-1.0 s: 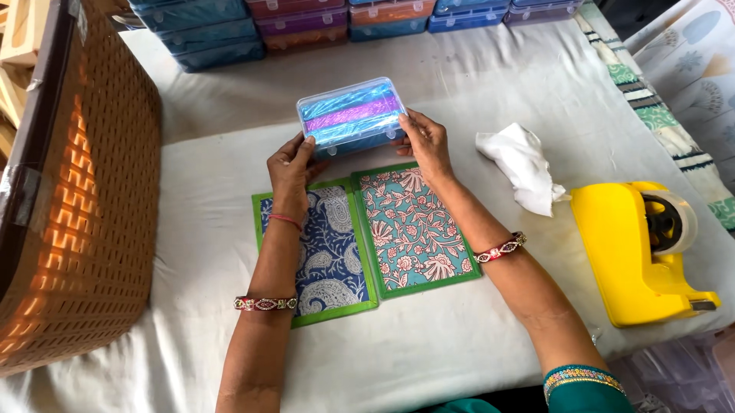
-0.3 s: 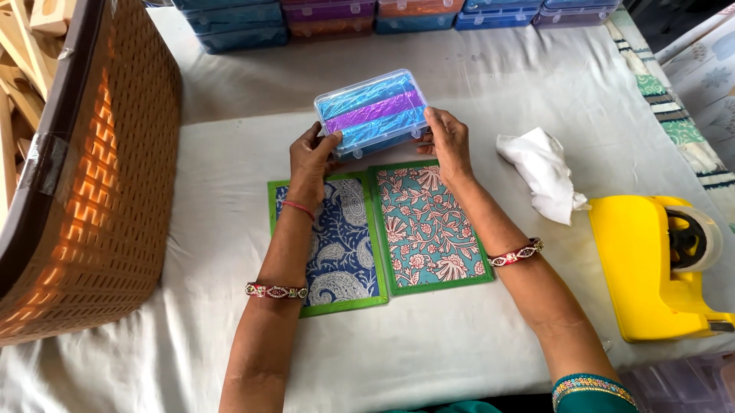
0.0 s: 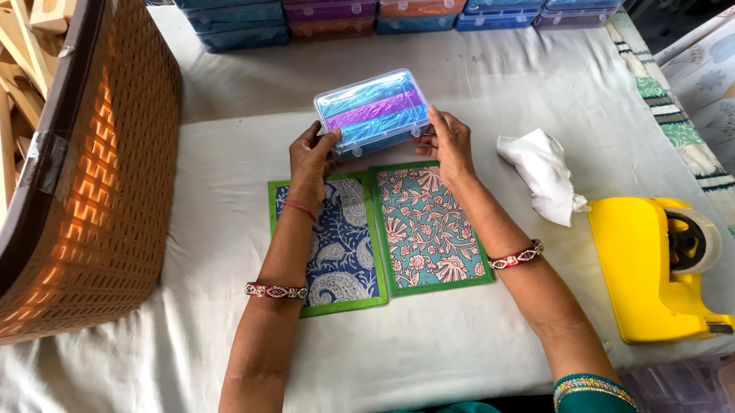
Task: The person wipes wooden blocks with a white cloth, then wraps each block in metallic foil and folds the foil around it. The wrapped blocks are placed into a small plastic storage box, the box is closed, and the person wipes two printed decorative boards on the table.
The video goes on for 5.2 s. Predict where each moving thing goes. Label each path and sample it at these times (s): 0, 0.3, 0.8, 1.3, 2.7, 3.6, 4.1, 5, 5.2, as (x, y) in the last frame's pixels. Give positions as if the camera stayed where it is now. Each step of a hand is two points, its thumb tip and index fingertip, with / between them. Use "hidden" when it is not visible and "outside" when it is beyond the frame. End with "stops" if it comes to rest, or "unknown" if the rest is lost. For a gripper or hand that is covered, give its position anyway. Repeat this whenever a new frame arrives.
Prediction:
clear plastic box of blue and purple foil-wrapped blocks: (373, 114) (372, 113) (375, 112) (392, 109) outside hidden hidden hidden hidden
white cloth: (542, 173) (542, 173) (542, 173) (542, 173) (542, 173) (542, 173) (542, 173) (523, 154) (519, 153)
left hand: (337, 132)/(322, 122) (337, 130)/(319, 122) (344, 130)/(328, 115) (352, 133)/(335, 118) (355, 145)/(356, 139) (354, 144)/(356, 139) (354, 145)/(356, 139) (350, 141)/(352, 130) (352, 149)/(351, 139)
right hand: (432, 108)/(420, 118) (425, 111)/(418, 119) (410, 123)/(415, 121) (417, 124)/(429, 116) outside unknown

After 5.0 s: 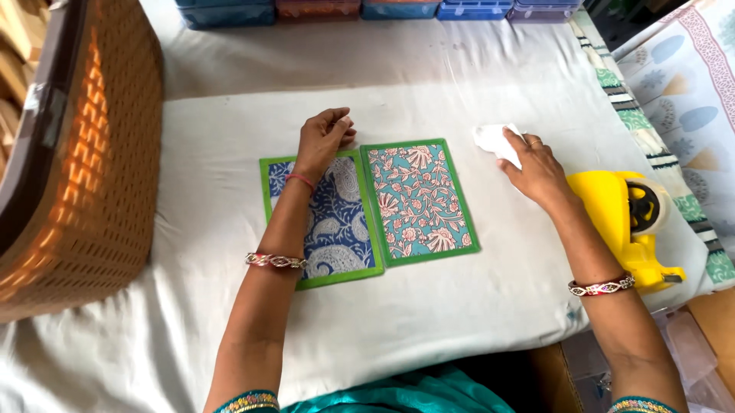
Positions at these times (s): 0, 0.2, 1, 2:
white cloth: (498, 141) (496, 140) (403, 137) (408, 141)
left hand: (347, 118)/(348, 110) (351, 124)/(348, 117) (375, 283)/(366, 224) outside
right hand: (501, 161)/(509, 127) (511, 164)/(505, 134) (413, 164)/(415, 128) (409, 170)/(409, 136)

